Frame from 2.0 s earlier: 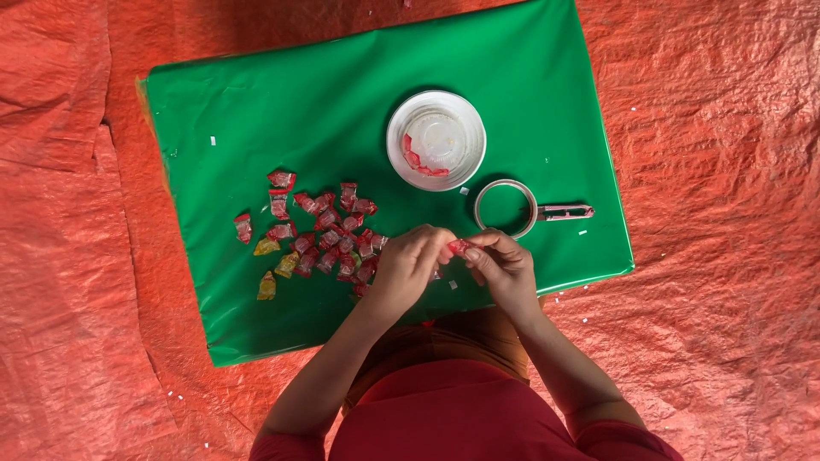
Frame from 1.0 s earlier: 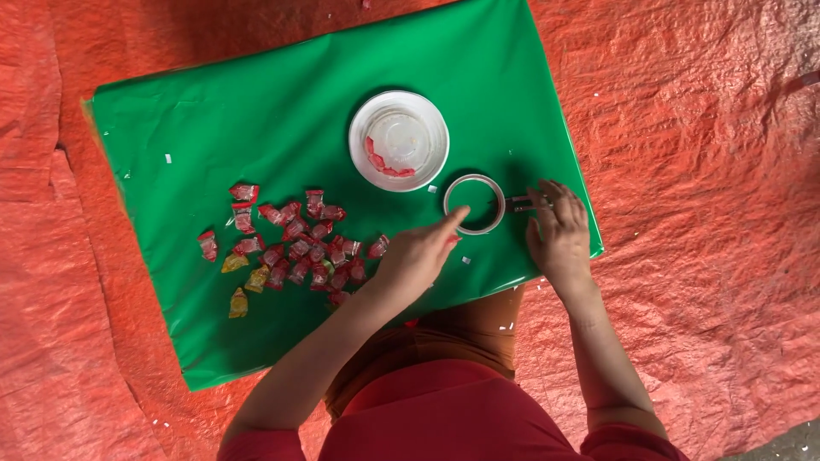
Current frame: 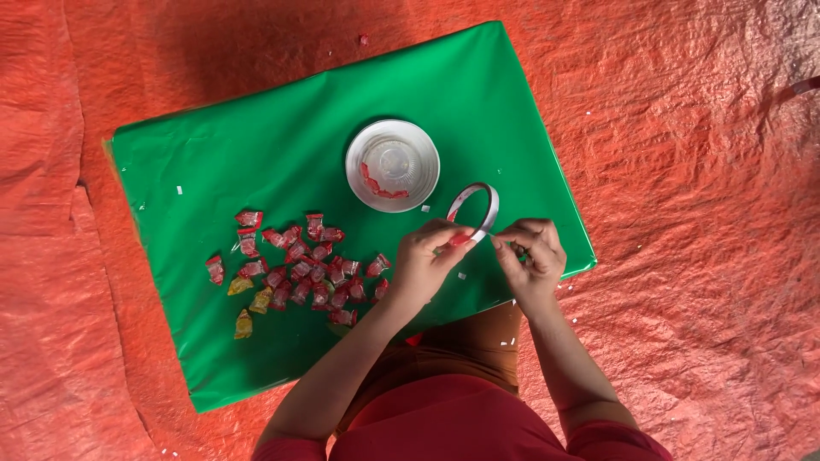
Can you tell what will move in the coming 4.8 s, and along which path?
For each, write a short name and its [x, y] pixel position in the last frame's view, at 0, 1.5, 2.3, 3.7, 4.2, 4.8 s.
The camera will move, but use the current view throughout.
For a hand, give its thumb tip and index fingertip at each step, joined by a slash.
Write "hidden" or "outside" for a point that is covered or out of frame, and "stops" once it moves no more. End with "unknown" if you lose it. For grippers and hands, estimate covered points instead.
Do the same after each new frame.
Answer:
red wrapped candy: [459, 239] [462, 240] [444, 266] [431, 245] [437, 242] [422, 228]
roll of white tape: [473, 213] [478, 212] [438, 235] stops
pink thread snips: [520, 251] [514, 234] [537, 211] [541, 214] [530, 213] [530, 213]
small piece of white tape: hidden hidden [489, 225] [489, 229] [478, 247] [447, 236]
left hand: [469, 242]/[472, 231] [471, 242]/[477, 231] [436, 266]/[445, 256] [442, 262]/[434, 236] [447, 268]/[435, 234] [419, 242]/[416, 217]
right hand: [490, 237]/[497, 233] [498, 238]/[497, 224] [508, 216]/[505, 207] [490, 227]/[497, 225] [481, 247]/[486, 243] [452, 234]/[456, 237]

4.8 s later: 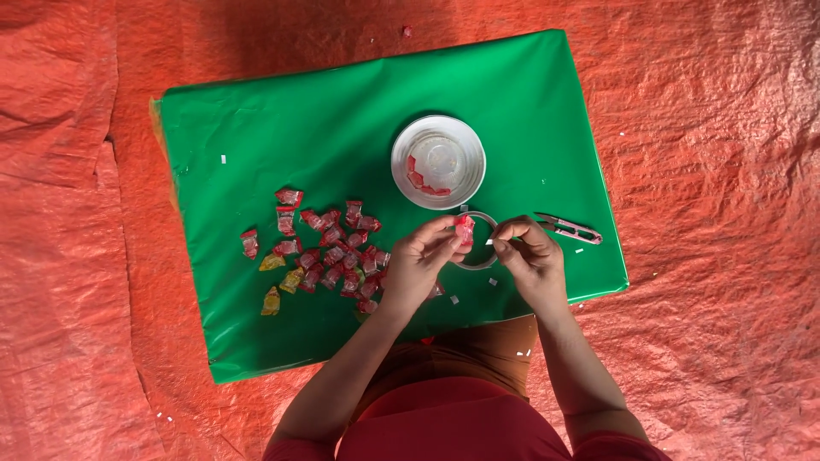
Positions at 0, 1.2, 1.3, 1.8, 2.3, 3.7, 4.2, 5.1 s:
small piece of white tape: [489, 241] hidden hidden [467, 240] [467, 239] hidden hidden hidden
right hand: [495, 239]/[499, 242] [468, 242]/[467, 227] [468, 240]/[469, 224] [475, 241]/[489, 227] [474, 239]/[489, 227] [471, 234]/[470, 245] [478, 236]/[475, 232] [482, 234]/[485, 232]

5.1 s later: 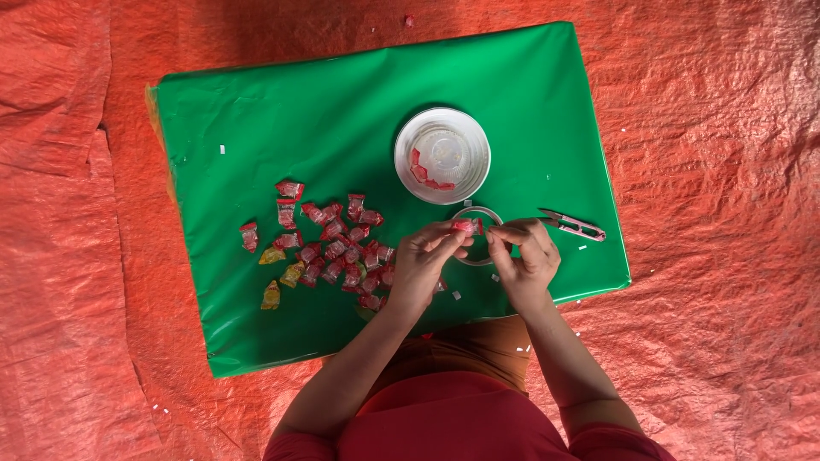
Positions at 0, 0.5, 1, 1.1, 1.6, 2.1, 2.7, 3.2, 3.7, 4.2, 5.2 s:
left hand: [464, 234]/[468, 225] [469, 237]/[471, 228] [465, 237]/[470, 229] [466, 235]/[471, 227] [465, 237]/[466, 223] [462, 239]/[462, 206] [464, 239]/[451, 200] [455, 235]/[435, 196] [454, 235]/[430, 188] stops
right hand: [488, 230]/[490, 227] [480, 233]/[481, 233] [476, 230]/[473, 227] [477, 242]/[473, 229] [471, 233]/[474, 222] [468, 232]/[472, 231] [473, 225]/[471, 231] [466, 229]/[468, 226] [464, 227]/[463, 226] [466, 229]/[468, 230] [460, 233]/[462, 234]

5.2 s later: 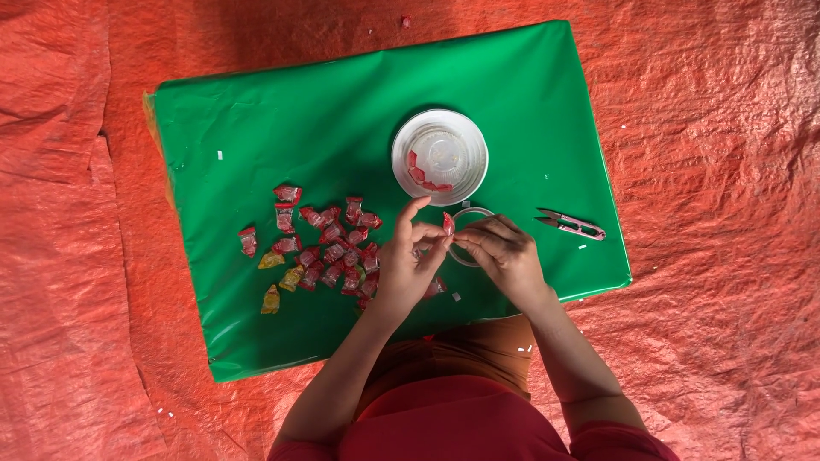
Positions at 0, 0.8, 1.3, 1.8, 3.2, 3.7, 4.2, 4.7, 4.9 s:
red wrapped candy: [448, 225] [450, 248] [476, 274] [488, 169] [437, 186] stops
left hand: [445, 242]/[423, 194] [440, 261]/[425, 217] [460, 282]/[463, 258] [430, 223]/[417, 208] [424, 190]/[410, 124] [426, 187]/[417, 133] [424, 186]/[417, 136] [425, 191]/[415, 137] [434, 193]/[416, 135]
right hand: [456, 236]/[458, 237] [499, 246]/[489, 242] [480, 274]/[475, 261] [492, 166]/[495, 165] [435, 186]/[439, 180] stops

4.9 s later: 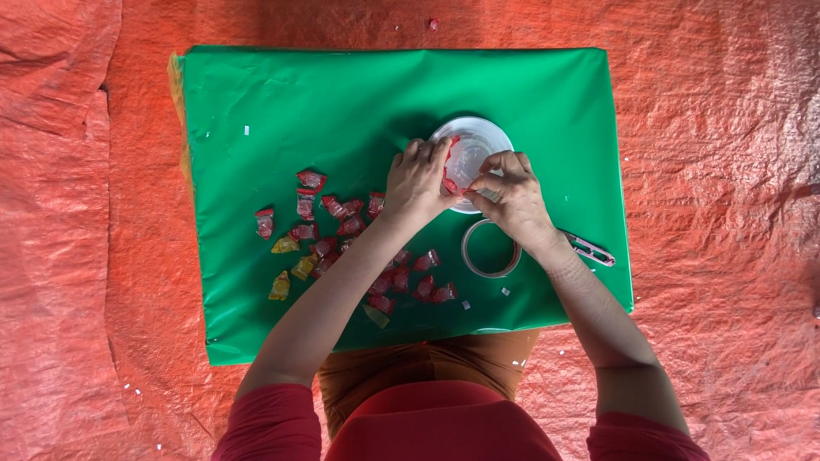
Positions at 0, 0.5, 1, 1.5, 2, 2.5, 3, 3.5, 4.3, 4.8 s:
red wrapped candy: hidden hidden hidden hidden hidden hidden hidden hidden [467, 243] [424, 263]
left hand: [457, 199]/[448, 139] [454, 199]/[447, 134] [456, 198]/[449, 114] [453, 202]/[448, 115] [448, 188]/[439, 120] [446, 191]/[435, 118] [434, 191]/[426, 123] [431, 262]/[420, 261] [454, 249]/[457, 255] [431, 264]/[434, 226]
right hand: [468, 193]/[471, 188] [466, 201]/[476, 160] [462, 207]/[496, 126] [459, 210]/[496, 129] [467, 207]/[483, 139] [464, 205]/[487, 138] [487, 196]/[507, 147] [549, 239]/[545, 232] [477, 238]/[475, 242] [432, 264]/[431, 267]

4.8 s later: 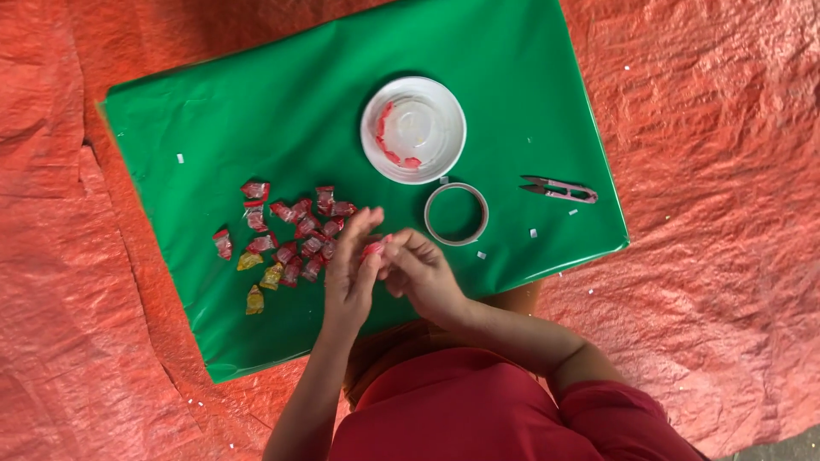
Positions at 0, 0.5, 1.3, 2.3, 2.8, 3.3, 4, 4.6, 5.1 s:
pink thread snips: [562, 190] [559, 188] [513, 234] [497, 230] [500, 230] [498, 231] [504, 230] [540, 204] [550, 185]
red wrapped candy: [374, 248] [401, 249] [442, 250] [429, 244] [429, 246] [428, 247] [423, 228] [407, 219] hidden
small piece of white tape: hidden hidden hidden hidden hidden hidden [488, 215] [450, 204] [473, 205]
left hand: [374, 250]/[369, 210] [454, 245]/[456, 231] [471, 242]/[466, 232] [459, 236]/[460, 220] [460, 236]/[462, 222] [458, 238]/[461, 224] [460, 240]/[456, 224] [443, 205]/[450, 206] [453, 205]/[469, 200]
right hand: [389, 246]/[389, 249] [557, 199]/[568, 167] [481, 227]/[489, 221] [478, 239]/[479, 215] [479, 238]/[479, 217] [480, 240]/[479, 219] [484, 238]/[487, 212] [508, 212]/[520, 184] [479, 207]/[481, 199]

